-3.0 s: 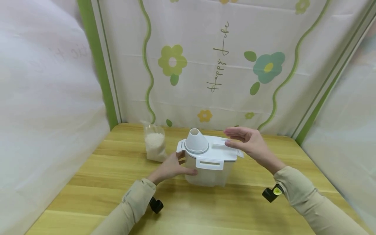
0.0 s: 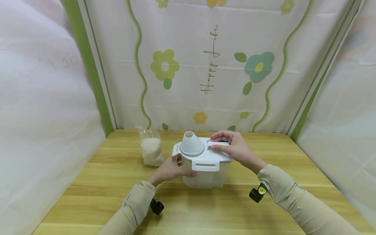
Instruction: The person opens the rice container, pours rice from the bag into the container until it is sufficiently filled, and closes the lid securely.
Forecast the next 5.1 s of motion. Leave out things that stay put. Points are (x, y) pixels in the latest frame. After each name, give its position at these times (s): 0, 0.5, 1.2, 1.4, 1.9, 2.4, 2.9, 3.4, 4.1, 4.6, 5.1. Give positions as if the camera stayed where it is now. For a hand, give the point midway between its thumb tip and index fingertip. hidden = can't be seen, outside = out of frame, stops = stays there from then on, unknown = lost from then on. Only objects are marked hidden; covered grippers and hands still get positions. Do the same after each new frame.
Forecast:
white container lid with spout: (204, 151) (205, 151) (205, 151) (204, 151) (204, 151) (205, 151) (205, 147) (210, 146) (218, 145) (226, 144) (232, 142)
right hand: (211, 144) (211, 144) (211, 144) (211, 144) (211, 144) (211, 144) (213, 141) (217, 140) (227, 139) (236, 138) (242, 136)

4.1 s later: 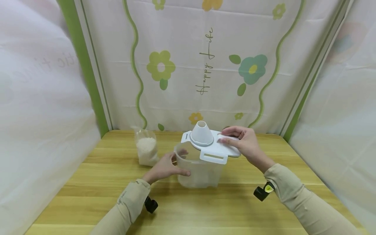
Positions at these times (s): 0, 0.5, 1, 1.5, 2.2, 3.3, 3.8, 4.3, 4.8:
white container lid with spout: (213, 144) (220, 143) (226, 141) (234, 139) (243, 141) (253, 152) (256, 156) stops
right hand: (222, 137) (230, 137) (236, 135) (245, 134) (254, 138) (263, 151) (265, 155) (263, 158) (263, 158)

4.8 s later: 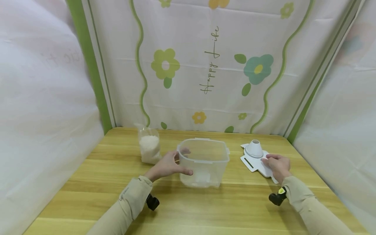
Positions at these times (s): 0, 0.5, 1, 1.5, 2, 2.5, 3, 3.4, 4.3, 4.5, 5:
left hand: (191, 163) (191, 163) (191, 163) (191, 163) (191, 162) (190, 162) (191, 162) (190, 161) (175, 153) (164, 142) (135, 133)
right hand: (266, 159) (267, 160) (266, 159) (259, 147) (241, 155) (225, 160) (222, 160) stops

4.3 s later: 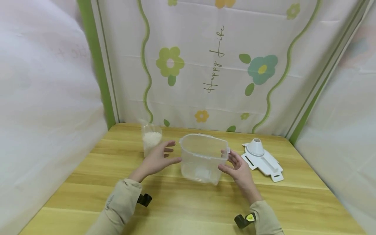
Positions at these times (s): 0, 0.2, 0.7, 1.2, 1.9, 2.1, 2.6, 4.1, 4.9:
left hand: (178, 150) (167, 139) (139, 130) (142, 136) (148, 140) (149, 141) (150, 142) (151, 146) (154, 148)

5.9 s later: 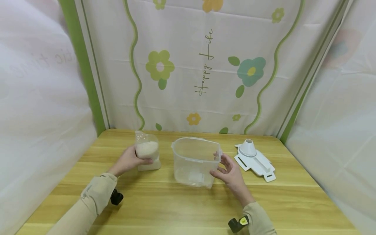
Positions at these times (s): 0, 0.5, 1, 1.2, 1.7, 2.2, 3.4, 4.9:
clear plastic rice bag: (147, 152) (148, 152) (150, 154) (149, 154) (147, 152) (152, 146) (168, 137) (176, 138)
left hand: (149, 156) (150, 156) (152, 158) (152, 158) (149, 156) (153, 153) (164, 143) (175, 141)

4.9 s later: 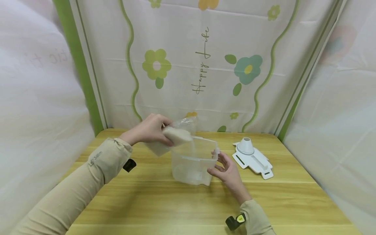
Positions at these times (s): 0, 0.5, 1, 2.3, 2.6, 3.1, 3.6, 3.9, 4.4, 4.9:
clear plastic rice bag: (173, 137) (177, 138) (181, 141) (186, 145) (186, 145) (188, 144) (188, 146) (189, 147) (188, 146) (188, 143)
left hand: (172, 140) (172, 142) (176, 142) (179, 146) (181, 145) (187, 142) (186, 140) (187, 141) (186, 143) (181, 144)

